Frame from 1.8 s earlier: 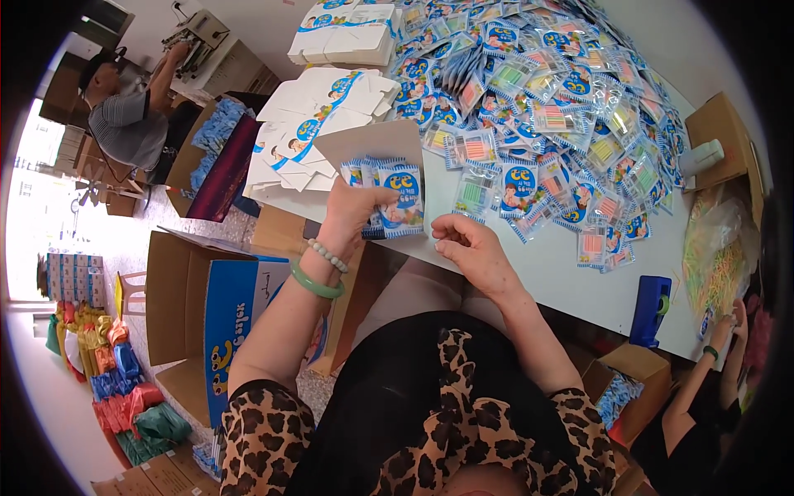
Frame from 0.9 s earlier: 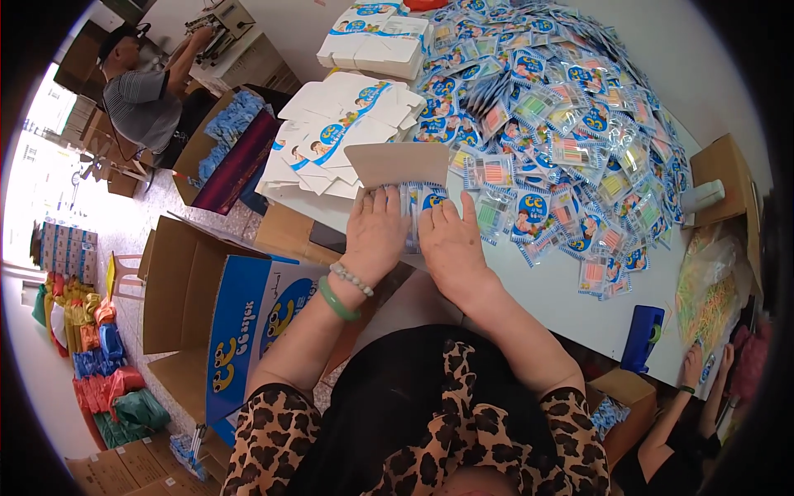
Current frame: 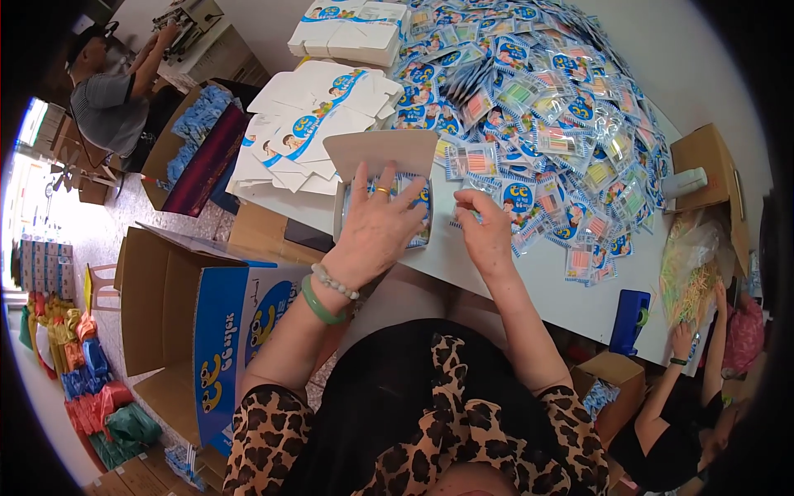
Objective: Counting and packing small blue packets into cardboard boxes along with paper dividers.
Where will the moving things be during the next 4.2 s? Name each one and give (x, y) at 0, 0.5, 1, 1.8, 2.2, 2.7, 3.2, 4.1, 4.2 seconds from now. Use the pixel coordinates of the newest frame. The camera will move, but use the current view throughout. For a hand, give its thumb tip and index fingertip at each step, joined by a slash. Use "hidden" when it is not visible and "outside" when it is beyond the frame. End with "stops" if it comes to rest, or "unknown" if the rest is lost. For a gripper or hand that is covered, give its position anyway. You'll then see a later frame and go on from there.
white and blue printed small box: (385, 201) (383, 200) (384, 207) (405, 211) (433, 225) (432, 243) (405, 237) (423, 236) (421, 237)
bunch of small blue packets: (397, 207) (396, 207) (394, 213) (401, 220) (427, 234) hidden hidden hidden hidden
left hand: (417, 222)/(421, 203) (418, 220)/(413, 203) (407, 229)/(402, 202) (356, 195)/(365, 183) (403, 218)/(401, 191) (385, 226)/(405, 214) (371, 252)/(387, 219) (401, 258)/(417, 223) (402, 257)/(418, 225)
right hand: (459, 211)/(459, 194) (438, 205)/(438, 186) (434, 192)/(428, 172) (425, 206)/(431, 185) (455, 220)/(457, 189) (447, 236)/(444, 219) (431, 264)/(425, 236) (450, 260)/(433, 231) (451, 258)/(435, 231)

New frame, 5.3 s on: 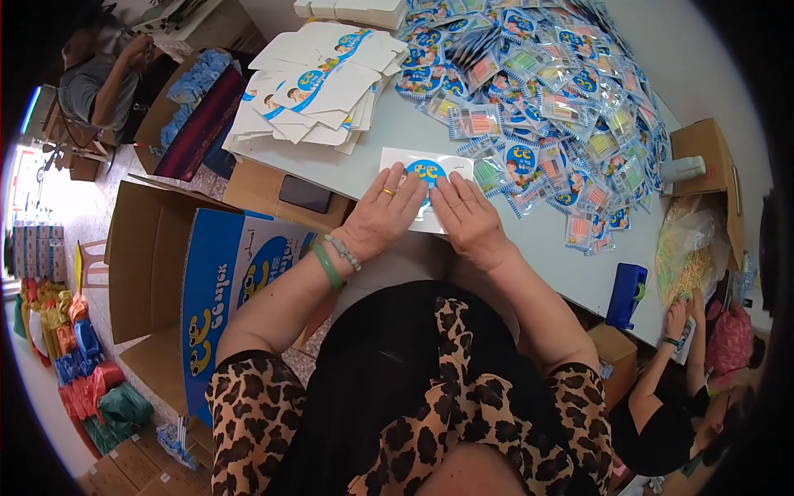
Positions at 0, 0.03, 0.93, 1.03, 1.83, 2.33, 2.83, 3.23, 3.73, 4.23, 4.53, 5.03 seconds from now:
white and blue printed small box: (424, 188) (425, 188) (427, 181) (426, 181) (425, 186) (425, 181) (411, 174) (411, 174) (411, 174) (411, 176) (414, 175) (406, 170)
blue tape dispenser: (627, 295) (627, 295) (627, 295) (627, 295) (627, 295) (627, 295) (626, 293) (619, 291) (624, 273) stops
strip of clear tape: hidden hidden hidden hidden hidden hidden hidden hidden hidden (615, 302) (611, 306) (592, 306)
left hand: (405, 208)/(419, 182) (405, 209)/(419, 182) (411, 218)/(423, 188) (409, 219)/(418, 190) (393, 219)/(407, 195) (417, 230)/(424, 192) (406, 199)/(410, 165) unknown
right hand: (445, 214)/(436, 190) (445, 215)/(436, 191) (446, 219)/(433, 195) (446, 218)/(435, 195) (446, 229)/(437, 205) (444, 224)/(435, 206) (626, 317)/(632, 316) (602, 317)/(617, 313) (617, 293)/(615, 293) (622, 304)/(620, 299) (614, 313)/(615, 306) (596, 303)/(598, 303)

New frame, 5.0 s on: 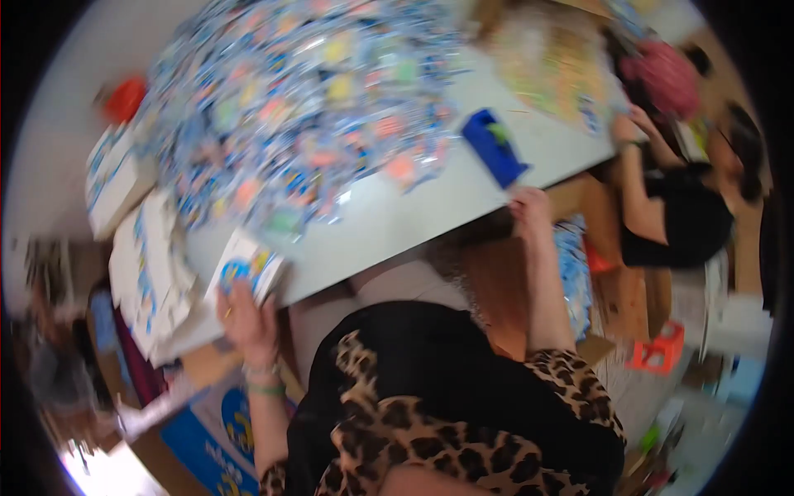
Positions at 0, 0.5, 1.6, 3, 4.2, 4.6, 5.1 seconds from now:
white and blue printed small box: (246, 269) (252, 255) (254, 258) (155, 436) (233, 395) (224, 389) (240, 377)
strip of clear tape: (512, 198) (341, 271) (289, 276) hidden hidden hidden hidden
left hand: (264, 299)/(240, 281) (283, 273)/(256, 259) (282, 283)/(275, 269) (149, 468)/(110, 414) (254, 392)/(224, 386) (242, 388)/(214, 386) (255, 370)/(232, 369)
right hand: (514, 192)/(515, 190) (342, 266)/(342, 264) (286, 268)/(290, 272) (320, 236)/(325, 239) (329, 246)/(329, 246) (328, 247)/(327, 248) (326, 250)/(322, 252)

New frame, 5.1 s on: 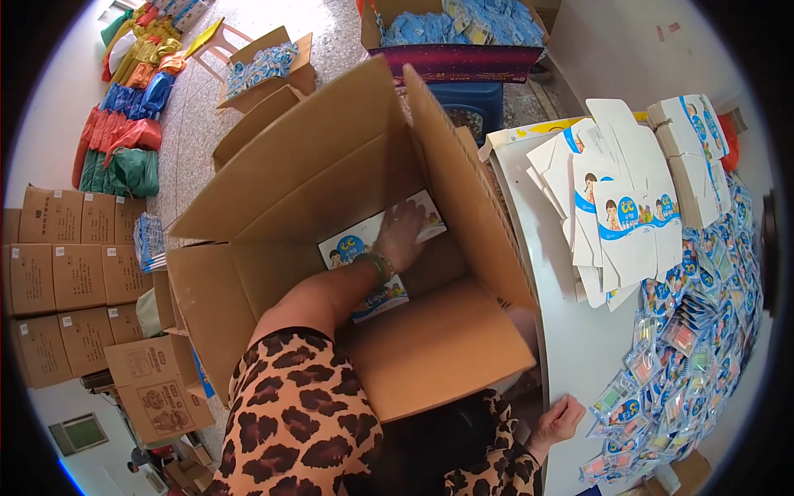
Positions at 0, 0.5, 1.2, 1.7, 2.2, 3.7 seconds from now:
white and blue printed small box: (413, 221) (399, 221) (430, 207) (430, 207) (430, 207) hidden
flat printed box blank: (635, 202) (635, 202) (635, 202) (623, 210) (652, 201) (622, 478)
left hand: (423, 244)/(424, 211) (399, 245)/(411, 223) outside/(413, 490) (469, 364)/(477, 356) (468, 364)/(476, 351) (583, 366)/(607, 335)
right hand: (566, 400)/(566, 397) (559, 398)/(559, 395) (623, 242)/(644, 217) (629, 246)/(643, 207) (688, 271)/(701, 248) (613, 451)/(629, 435)

